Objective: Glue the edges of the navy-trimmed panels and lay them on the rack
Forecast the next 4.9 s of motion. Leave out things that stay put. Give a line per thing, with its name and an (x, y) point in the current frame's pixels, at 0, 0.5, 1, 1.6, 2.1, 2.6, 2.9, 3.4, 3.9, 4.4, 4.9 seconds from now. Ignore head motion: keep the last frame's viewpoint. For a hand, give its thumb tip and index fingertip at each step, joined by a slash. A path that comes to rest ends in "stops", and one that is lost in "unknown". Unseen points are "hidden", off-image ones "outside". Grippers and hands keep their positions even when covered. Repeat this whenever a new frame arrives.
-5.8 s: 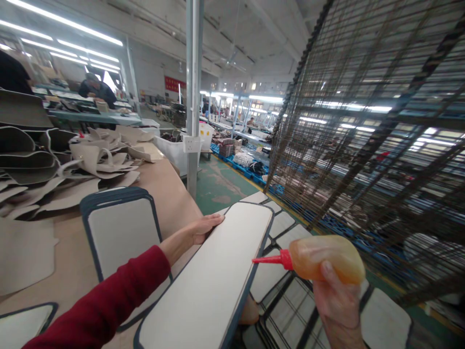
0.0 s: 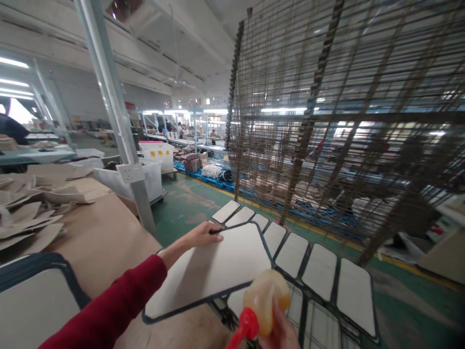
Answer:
glue bottle with red nozzle: (264, 301) (327, 252) (329, 256) (330, 271) (329, 277) (331, 281) (338, 286) (339, 287) (320, 278) (298, 272) (288, 270)
navy-trimmed white panel: (211, 269) (188, 288) (190, 298) (186, 300) (181, 299) (178, 295) (179, 296) (187, 304) (192, 308) (185, 313) (182, 314)
left hand: (225, 240)/(219, 243) (211, 253)/(211, 257) (210, 256)/(209, 259) (205, 258)/(211, 262) (201, 258)/(210, 260) (196, 257)/(205, 258) (195, 255)/(204, 257) (198, 257)/(205, 258) (197, 262)/(201, 267) (190, 261)/(196, 269) (188, 261)/(193, 269)
right hand: (277, 298)/(265, 291) (330, 252)/(335, 241) (330, 262)/(340, 243) (331, 276)/(334, 247) (331, 280)/(329, 249) (329, 285)/(331, 264) (336, 288)/(346, 271) (333, 285)/(350, 273) (312, 279)/(333, 266) (292, 272)/(310, 263) (284, 271)/(297, 259)

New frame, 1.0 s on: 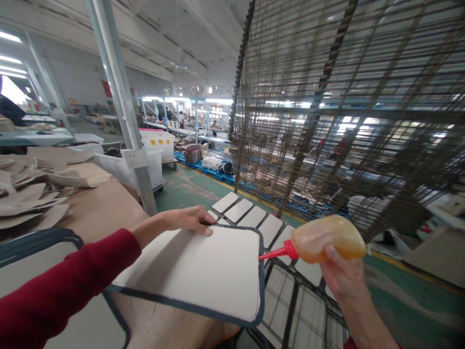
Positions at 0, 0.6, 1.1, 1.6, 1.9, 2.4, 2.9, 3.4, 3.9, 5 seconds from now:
glue bottle with red nozzle: (323, 239) (323, 252) (322, 257) (323, 260) (329, 264) (330, 265) (314, 258) (294, 252) (285, 251) hidden
navy-trimmed white panel: (196, 269) (193, 271) (188, 271) (185, 267) (186, 269) (192, 276) (197, 280) (191, 284) (188, 285) (192, 284)
left hand: (214, 235)/(213, 239) (211, 237)/(215, 241) (207, 237)/(214, 240) (201, 236)/(209, 239) (201, 235)/(208, 238) (202, 238)/(208, 239) (202, 242)/(204, 247) (195, 241)/(199, 249) (193, 240)/(197, 249) (197, 229)/(196, 237)
right hand: (325, 243)/(334, 228) (324, 255)/(329, 232) (324, 259)/(324, 234) (322, 263)/(325, 247) (328, 265)/(338, 252) (326, 262)/(341, 254) (307, 258)/(327, 249) (289, 251)/(306, 246) (282, 251)/(294, 242) unknown

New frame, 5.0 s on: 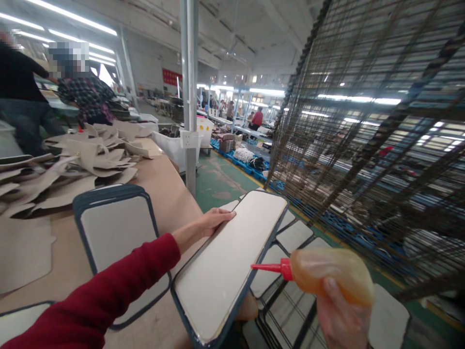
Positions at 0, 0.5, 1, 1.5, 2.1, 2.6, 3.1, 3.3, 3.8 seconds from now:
glue bottle with red nozzle: hidden (323, 279) (316, 289) (340, 247) (355, 256) (371, 254) (366, 258) (309, 276) (292, 265)
navy-trimmed white panel: (231, 262) (234, 254) (234, 246) (238, 251) (260, 265) (268, 270) (259, 258) (252, 248) (249, 243)
left hand: (241, 215)/(237, 221) (243, 209)/(238, 216) (242, 207)/(236, 213) (249, 208)/(240, 214) (264, 228)/(268, 224) (268, 235)/(275, 230) (261, 225)/(267, 221) (252, 217)/(256, 212) (251, 218)/(257, 215)

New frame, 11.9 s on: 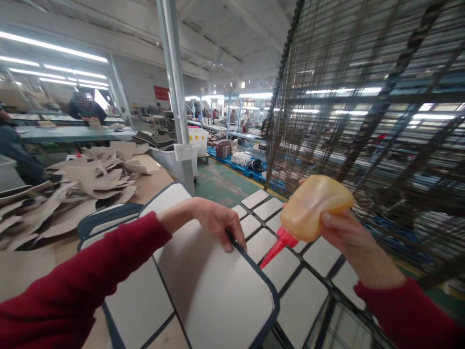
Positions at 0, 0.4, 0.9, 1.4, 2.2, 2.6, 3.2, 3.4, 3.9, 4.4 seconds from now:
glue bottle with red nozzle: (312, 208) (311, 223) (314, 228) (312, 230) (307, 234) (307, 237) (308, 237) (314, 249) (294, 221) (298, 224)
navy-trimmed white panel: (212, 276) (222, 300) (226, 314) (222, 320) (208, 329) (199, 335) (184, 327) (187, 315) (179, 327) (183, 320)
left hand: (232, 263)/(246, 261) (243, 277)/(260, 286) (251, 296)/(267, 299) (244, 292)/(261, 295) (230, 298)/(248, 293) (221, 300)/(241, 293) (209, 276)/(227, 272) (208, 265)/(224, 258) (205, 301)/(229, 285) (209, 293)/(232, 281)
right hand: (320, 212)/(309, 198) (322, 226)/(305, 207) (328, 233)/(304, 209) (324, 231)/(305, 204) (321, 239)/(294, 210) (320, 240)/(292, 210) (315, 244)/(308, 223) (322, 247)/(314, 227) (301, 228)/(292, 209) (305, 230)/(292, 210)

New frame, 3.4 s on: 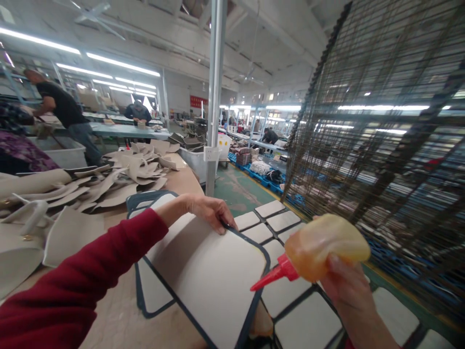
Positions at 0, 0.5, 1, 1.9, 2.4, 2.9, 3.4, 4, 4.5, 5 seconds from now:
glue bottle with red nozzle: (322, 248) (305, 217) (308, 221) (327, 230) (323, 239) (317, 240) (318, 246) (321, 252) (324, 254) (330, 259)
navy-trimmed white panel: (207, 273) (203, 277) (206, 274) (207, 265) (203, 265) (196, 269) (192, 270) (193, 268) (194, 261) (192, 261)
left hand: (228, 239)/(239, 242) (224, 262)/(242, 261) (227, 258)/(244, 259) (228, 234)/(238, 239) (220, 232)/(230, 237) (215, 233)/(224, 238) (214, 234)/(223, 238) (213, 233)/(222, 236) (215, 230)/(223, 233) (214, 226)/(220, 227)
right hand: (330, 246)/(325, 230) (310, 221)/(305, 208) (314, 225)/(305, 210) (326, 233)/(331, 222) (319, 241)/(335, 224) (315, 241)/(321, 223) (315, 249)/(324, 223) (318, 256)/(323, 228) (321, 254)/(322, 228) (320, 260)/(337, 242)

